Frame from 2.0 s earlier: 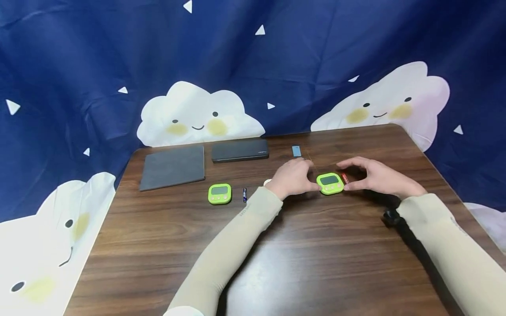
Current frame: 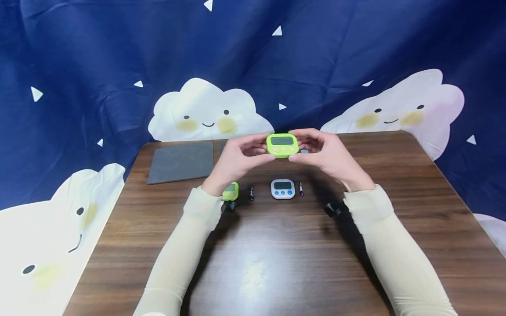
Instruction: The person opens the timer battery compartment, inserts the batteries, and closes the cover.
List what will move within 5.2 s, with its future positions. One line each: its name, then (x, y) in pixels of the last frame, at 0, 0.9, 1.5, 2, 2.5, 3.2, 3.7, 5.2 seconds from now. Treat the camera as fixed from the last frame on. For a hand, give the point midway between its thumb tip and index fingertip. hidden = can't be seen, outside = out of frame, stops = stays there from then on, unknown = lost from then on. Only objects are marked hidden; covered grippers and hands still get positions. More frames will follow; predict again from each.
green digital timer: (282, 145) (263, 147) (259, 146) (260, 149) (261, 151) (267, 146) stops
left hand: (279, 147) (261, 149) (259, 147) (260, 150) (261, 151) (265, 153) stops
right hand: (295, 146) (277, 149) (277, 147) (277, 151) (277, 151) (284, 147) (283, 143) (284, 150)

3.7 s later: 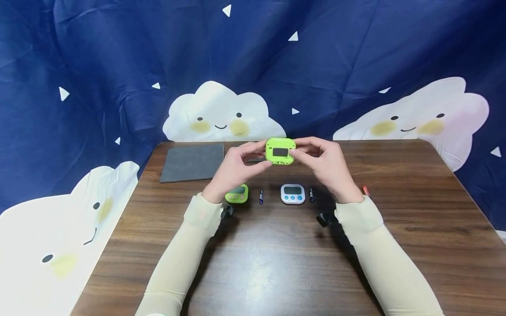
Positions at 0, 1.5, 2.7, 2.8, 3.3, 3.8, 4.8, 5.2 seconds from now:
green battery cover: (280, 141) (279, 143) (285, 141) (285, 142) (281, 147) (284, 151) (293, 161) (293, 161)
left hand: (276, 152) (278, 155) (273, 148) (276, 148) (272, 150) (275, 154) (284, 161) (285, 162)

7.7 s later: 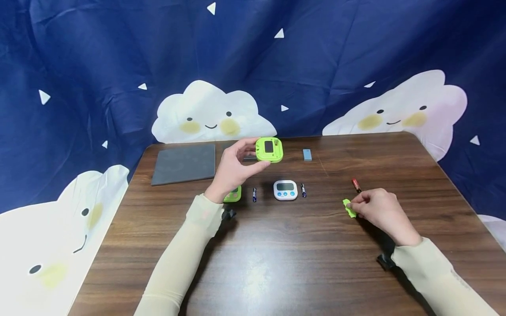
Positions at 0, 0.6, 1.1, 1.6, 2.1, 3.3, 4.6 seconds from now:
red battery: (357, 185) (357, 185) (357, 185) (357, 185) (357, 184) (310, 162) (274, 145)
right hand: (355, 206) (356, 203) (367, 184) (362, 186) (360, 187) (316, 165) (279, 148)

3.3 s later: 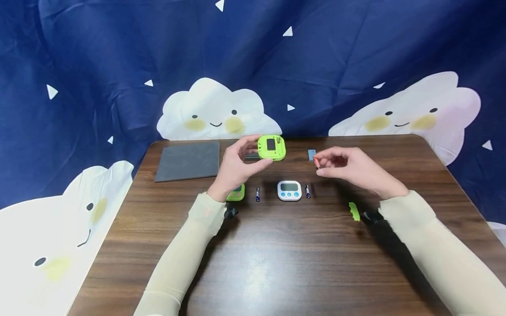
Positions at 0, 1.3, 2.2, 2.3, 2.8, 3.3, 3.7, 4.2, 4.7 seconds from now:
red battery: (317, 163) (281, 146) stops
right hand: (322, 166) (285, 148) (289, 146) (289, 146) (288, 146) (289, 146) (289, 146) (299, 147) (341, 179)

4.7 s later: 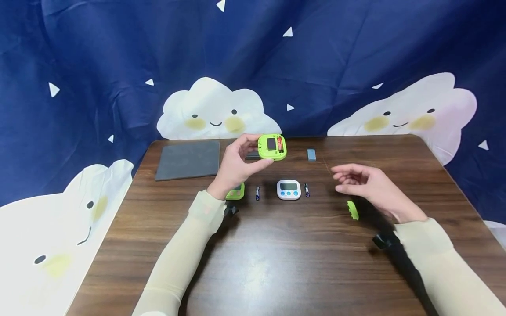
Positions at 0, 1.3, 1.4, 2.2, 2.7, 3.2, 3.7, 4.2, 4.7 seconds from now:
green battery cover: (353, 210) (353, 211) (353, 212) (353, 211) (349, 202) (312, 169) (291, 144) (284, 145) (281, 146)
right hand: (340, 178) (356, 212) (356, 213) (357, 213) (354, 201) (318, 169) (296, 145) (290, 145) (288, 144)

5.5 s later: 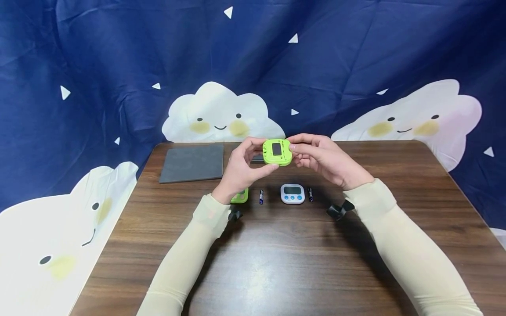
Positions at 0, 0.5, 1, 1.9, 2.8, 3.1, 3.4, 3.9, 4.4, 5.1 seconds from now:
green digital timer: (277, 152) (279, 154) (279, 154) (274, 149) (279, 151) (280, 151) (281, 149) (286, 150) (286, 151) (287, 154)
right hand: (294, 146) (294, 149) (294, 148) (297, 144) (294, 155) (295, 153) (298, 150) (303, 145) (302, 147) (301, 156)

